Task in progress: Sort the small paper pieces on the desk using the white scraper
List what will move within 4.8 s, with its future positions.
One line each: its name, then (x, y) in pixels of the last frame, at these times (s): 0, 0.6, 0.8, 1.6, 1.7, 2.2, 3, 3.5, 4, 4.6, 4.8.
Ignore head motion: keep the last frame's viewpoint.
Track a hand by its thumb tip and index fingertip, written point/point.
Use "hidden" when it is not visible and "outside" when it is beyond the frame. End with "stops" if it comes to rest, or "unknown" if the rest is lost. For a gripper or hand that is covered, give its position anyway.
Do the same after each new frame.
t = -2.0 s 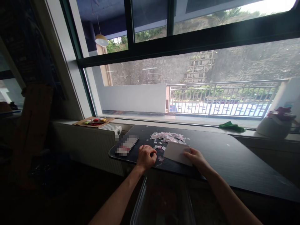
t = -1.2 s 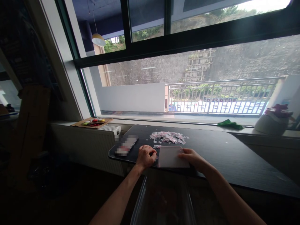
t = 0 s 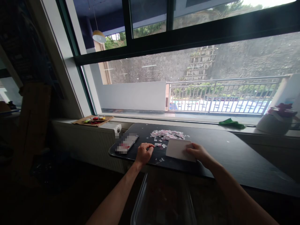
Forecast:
white rectangular scraper: (180, 149) (186, 157) (186, 156) (183, 155) (179, 150) (178, 151) (174, 155) (171, 151) (169, 154) (184, 144) (182, 139)
right hand: (183, 145)/(182, 145) (188, 154)/(188, 154) (190, 156)/(189, 154) (185, 153)/(184, 151) (182, 148)/(181, 147) (179, 147)/(178, 146) (177, 150)/(175, 151) (172, 147)/(171, 146) (172, 149)/(171, 149) (186, 145)/(188, 144) (185, 140)/(187, 139)

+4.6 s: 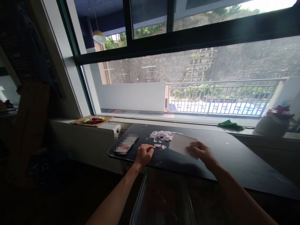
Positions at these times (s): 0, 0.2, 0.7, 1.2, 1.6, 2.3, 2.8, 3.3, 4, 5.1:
white rectangular scraper: (183, 145) (181, 140) (176, 140) (183, 142) (188, 145) (195, 148) (200, 157) (201, 151) (213, 158) (221, 165)
left hand: (151, 149)/(155, 150) (153, 151)/(156, 152) (153, 152)/(156, 153) (153, 152)/(156, 153) (153, 152)/(156, 153) (153, 152)/(156, 153) (153, 152)/(155, 153) (153, 152)/(155, 153) (182, 166)/(191, 166) (176, 165)/(176, 160)
right hand: (185, 147)/(187, 145) (184, 142)/(186, 140) (182, 141)/(180, 140) (188, 143)/(186, 141) (195, 145)/(193, 143) (201, 149)/(200, 147) (210, 156)/(208, 155) (209, 153)/(209, 152) (223, 159)/(224, 160) (229, 167)/(227, 164)

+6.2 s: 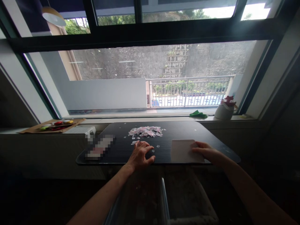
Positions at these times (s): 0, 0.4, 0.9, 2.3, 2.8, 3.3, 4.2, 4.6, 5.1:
white rectangular scraper: (185, 151) (162, 146) (157, 141) (155, 150) (156, 151) (158, 153) (158, 140) stops
left hand: (153, 157)/(154, 150) (138, 142)/(140, 141) (134, 149)/(137, 149) (134, 149)/(136, 150) stops
right hand: (188, 149)/(188, 147) (166, 142)/(166, 141) (161, 137)/(160, 136) (158, 148)/(157, 147) (160, 151)/(160, 148) (162, 151)/(162, 148) (162, 140)/(162, 137) (165, 141)/(165, 140) (165, 140)/(165, 140)

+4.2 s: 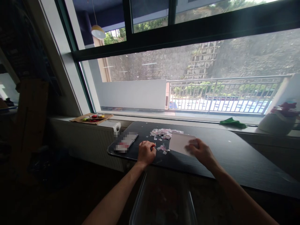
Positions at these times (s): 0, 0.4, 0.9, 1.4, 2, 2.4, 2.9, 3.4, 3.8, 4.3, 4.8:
white rectangular scraper: (182, 144) (184, 145) (184, 146) (199, 151) (224, 162) (220, 161) (198, 152) (225, 163) (232, 170) (198, 153) (178, 143)
right hand: (186, 145)/(187, 143) (189, 147)/(189, 146) (191, 146)/(191, 145) (207, 151)/(206, 150) (230, 163)/(227, 160) (228, 162)/(225, 158) (204, 154)/(206, 153) (231, 164)/(230, 161) (239, 170)/(235, 166) (203, 153)/(204, 151) (182, 144)/(182, 142)

